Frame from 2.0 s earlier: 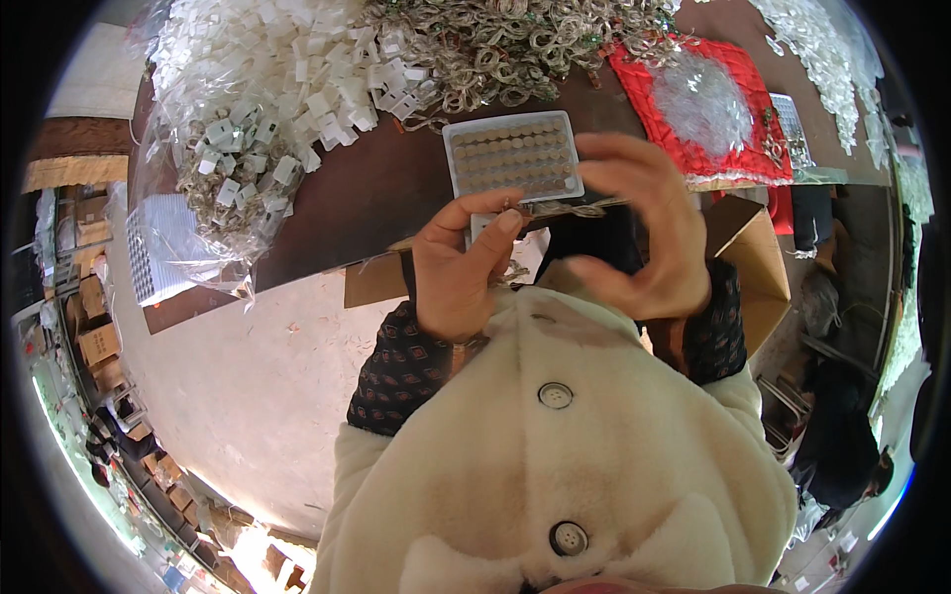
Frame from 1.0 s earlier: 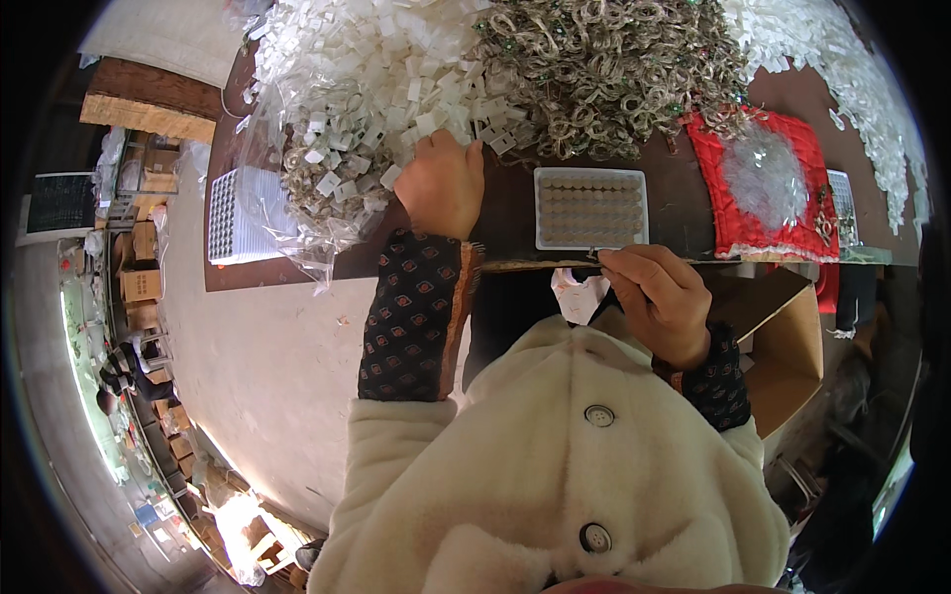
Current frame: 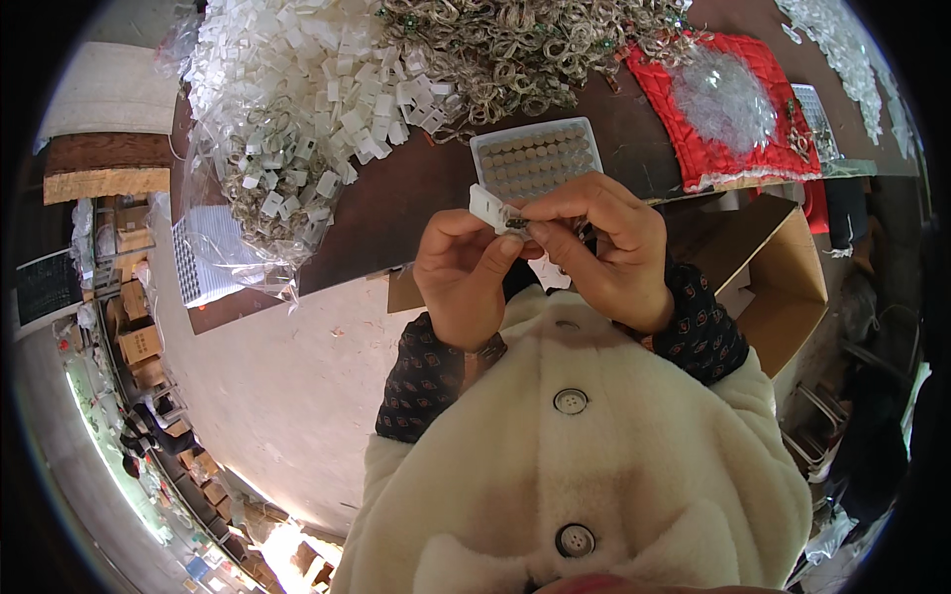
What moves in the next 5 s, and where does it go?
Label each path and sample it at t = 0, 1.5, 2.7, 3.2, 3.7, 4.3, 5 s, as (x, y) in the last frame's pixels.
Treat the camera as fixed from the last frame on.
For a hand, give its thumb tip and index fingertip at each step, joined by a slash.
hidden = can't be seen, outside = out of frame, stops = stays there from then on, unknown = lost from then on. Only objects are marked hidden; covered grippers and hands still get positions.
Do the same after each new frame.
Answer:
coiled wire light string: (523, 227) (544, 234) (547, 270) (543, 276) (541, 267) (540, 275) (527, 290)
white hinged battery case: (496, 212) (481, 224) (519, 219) (533, 226) (517, 220) (521, 222) (522, 243)
left hand: (509, 240)/(489, 217) (470, 248)/(456, 227) (501, 237)/(501, 218) (519, 249)/(519, 226) (501, 233)/(501, 216) (509, 244)/(507, 227) (500, 243)/(514, 241)
right hand: (541, 229)/(531, 212) (512, 252)/(517, 225) (580, 195)/(576, 182) (560, 237)/(537, 228) (586, 194)/(572, 178) (543, 226)/(540, 215) (531, 241)/(524, 225)

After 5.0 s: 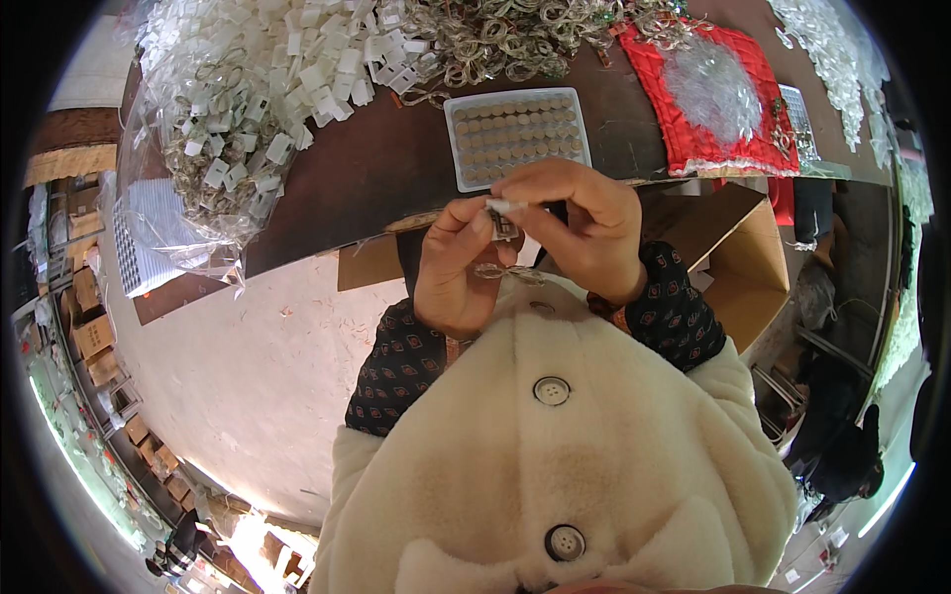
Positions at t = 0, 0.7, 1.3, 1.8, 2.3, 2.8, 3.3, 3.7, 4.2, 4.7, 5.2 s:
coiled wire light string: (505, 272) (510, 248) (535, 245) (540, 247) (539, 258) (524, 255) (531, 254) (532, 251) (529, 265) stops
white hinged battery case: (502, 218) (501, 207) (523, 208) (525, 207) (525, 222) (518, 223) (521, 221) (513, 212) (519, 216) (515, 221) (514, 223)
coiled wire light string: hidden hidden hidden hidden hidden hidden hidden hidden (625, 113) (638, 98) (638, 98)
left hand: (476, 218)/(491, 216) (474, 203)/(511, 183) (493, 206)/(521, 189) (502, 203)/(512, 200) (497, 225)/(508, 205) (497, 226)/(498, 208) (491, 217)/(498, 203) (495, 212)/(503, 191) (501, 212)/(521, 190) stops
right hand: (513, 217)/(507, 199) (523, 218)/(522, 206) (579, 217)/(574, 187) (705, 132)/(704, 120) (544, 214)/(542, 201) (534, 212)/(529, 204) (543, 210)/(532, 199) (644, 70)/(659, 58) (647, 124)/(646, 114) (648, 89)/(665, 77) (658, 73)/(659, 56)

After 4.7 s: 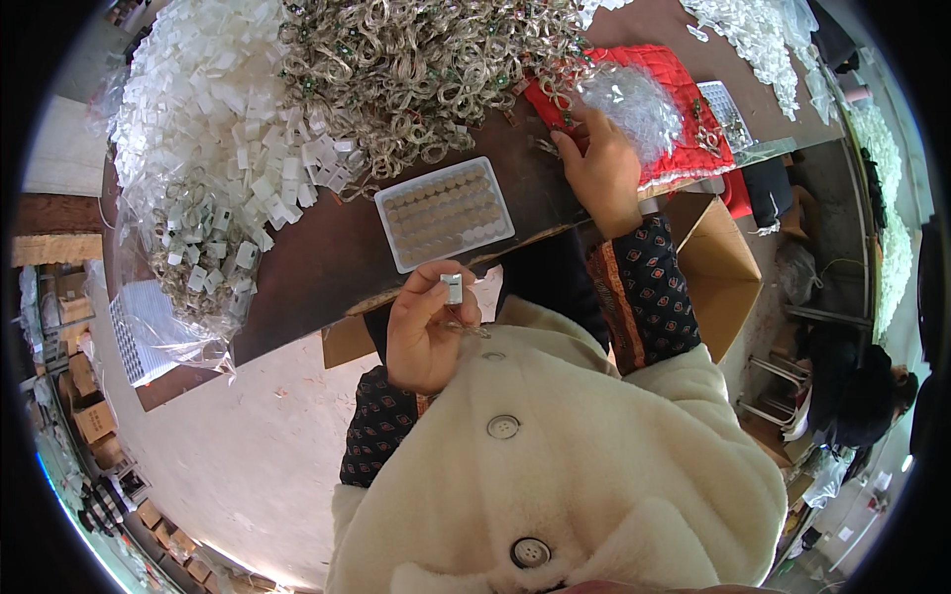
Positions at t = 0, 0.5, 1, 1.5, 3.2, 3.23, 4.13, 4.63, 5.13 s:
white hinged battery case: (452, 290) (450, 292) (453, 245) (417, 264) hidden hidden hidden hidden hidden
coiled wire light string: hidden (560, 104) (517, 220) (485, 251) (445, 261) (445, 260) (455, 266) (430, 301) (461, 335)
white hinged battery case: hidden hidden hidden hidden hidden hidden (421, 249) (413, 286) (406, 301)
left hand: (438, 288)/(452, 267) (438, 288)/(455, 267) (493, 222)/(484, 202) (441, 240)/(441, 226) (305, 176)/(283, 170) (306, 177)/(283, 171) (428, 279)/(413, 251) (416, 305)/(408, 283) (420, 325)/(408, 307)
right hand: (561, 134)/(576, 117) (563, 118)/(563, 100) (515, 211)/(499, 185) (547, 151)/(543, 130) (464, 257)/(459, 248) (463, 259)/(458, 250) (438, 235)/(437, 227) (428, 283)/(423, 276) (489, 311)/(485, 297)

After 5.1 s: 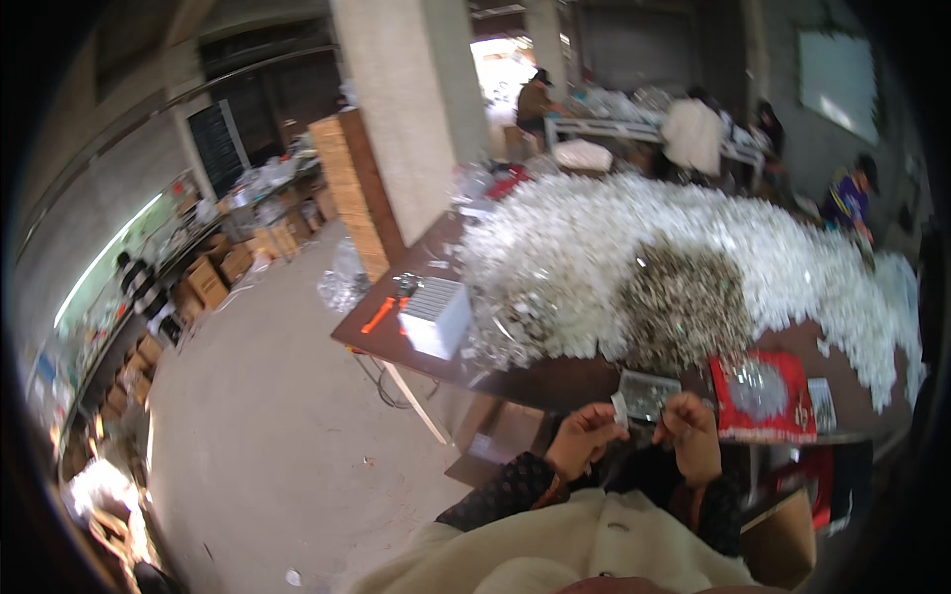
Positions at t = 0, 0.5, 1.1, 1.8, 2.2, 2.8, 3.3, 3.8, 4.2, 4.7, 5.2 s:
coiled wire light string: (641, 429) (652, 445) (652, 452) (652, 437) (646, 442) (628, 446) (628, 442) (628, 440) (625, 444) stops
right hand: (664, 415)/(664, 411) (651, 429)/(657, 417) (644, 431)/(645, 418) (643, 432)/(647, 415) (635, 433)/(642, 413) (625, 431)/(633, 416) (665, 416)/(664, 404) (646, 420)/(646, 410) (633, 424)/(636, 411) (633, 430)/(631, 414) (642, 417)/(641, 407)

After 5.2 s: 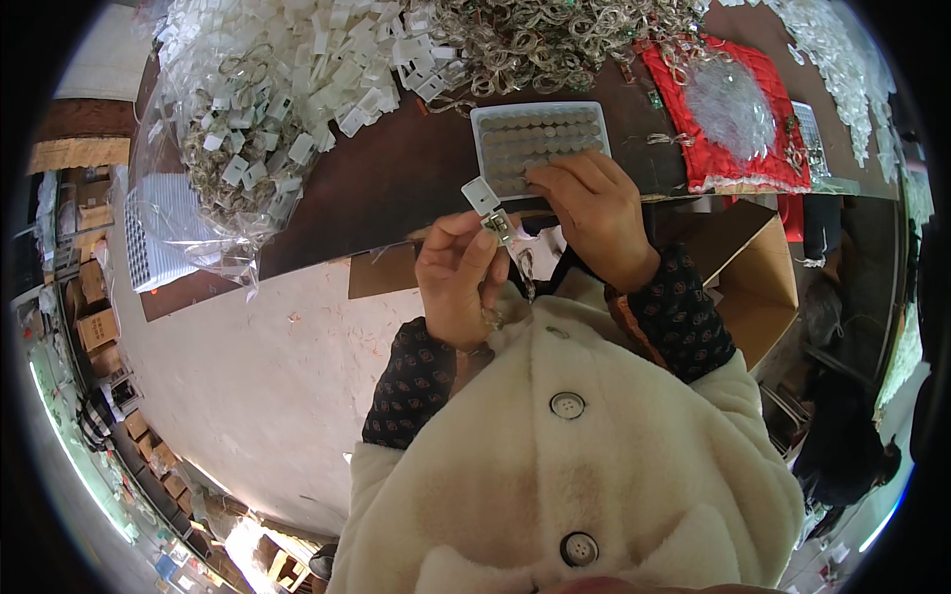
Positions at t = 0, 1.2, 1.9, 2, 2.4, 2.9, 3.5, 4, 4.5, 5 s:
coiled wire light string: (525, 270) (514, 279) (535, 318) (542, 318) (551, 338) (547, 334) (549, 315) (574, 290) (606, 284) (586, 282)
white hinged battery case: (489, 209) (480, 222) (510, 233) (512, 234) (544, 259) (538, 262) (551, 239) (561, 229) (600, 227) (573, 222)
left hand: (481, 233)/(482, 219) (467, 241)/(464, 223) (498, 263)/(500, 245) (503, 263)/(502, 246) (521, 275)/(528, 264) (510, 258)/(538, 250) (513, 236)/(545, 233) (547, 223)/(565, 232) (579, 226)/(586, 212) (552, 229)/(558, 215)
right hand: (546, 185)/(538, 172) (593, 168)/(588, 154) (541, 286)/(540, 260) (540, 296)/(538, 264) (566, 242)/(554, 218) (559, 281)/(554, 272) (588, 276)/(581, 246) (703, 144)/(708, 135) (669, 198)/(663, 198) (685, 179)/(684, 171)

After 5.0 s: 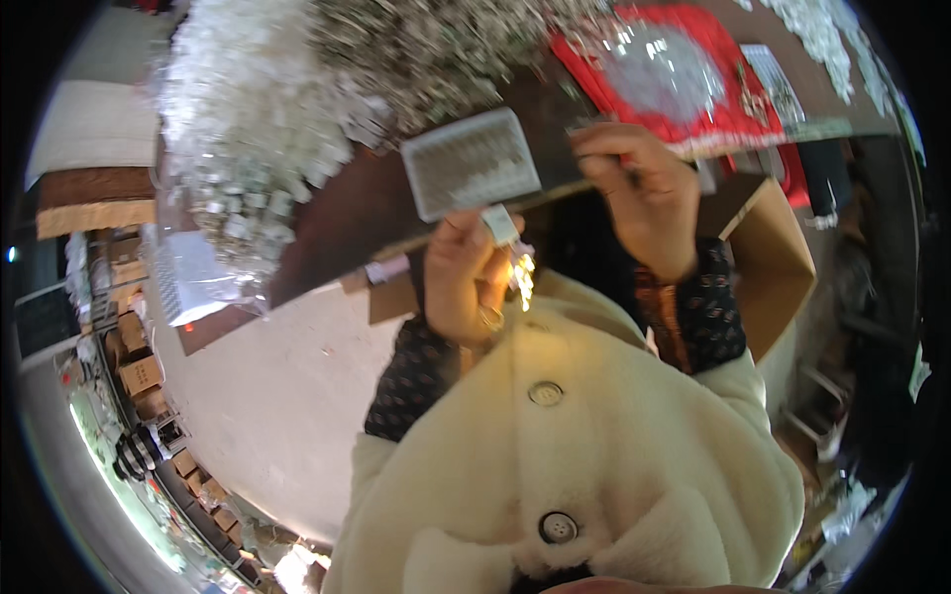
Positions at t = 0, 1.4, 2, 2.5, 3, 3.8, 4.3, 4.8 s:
coiled wire light string: (580, 128) (580, 128) (512, 233) (499, 208) (492, 210) (496, 237) (503, 222) (505, 231)
coiled wire light string: (522, 278) (504, 317) (495, 292) hidden hidden hidden hidden hidden
white hinged battery case: (499, 226) (492, 276) (470, 238) hidden hidden hidden hidden hidden
white hinged battery case: hidden hidden hidden hidden (392, 177) (454, 233) (461, 235) (466, 223)
left hand: (479, 236)/(486, 222) (478, 241)/(494, 263) (496, 223)/(506, 208) (344, 171)/(326, 160) (396, 191)/(381, 181) (475, 248)/(440, 208) (474, 243)/(461, 210) (477, 241)/(473, 221)
right hand: (597, 160)/(592, 153) (586, 99)/(590, 82) (533, 229)/(514, 208) (515, 210)/(507, 201) (506, 207)/(502, 196) (492, 223)/(492, 212) (509, 213)/(508, 201) (501, 217)/(501, 200)

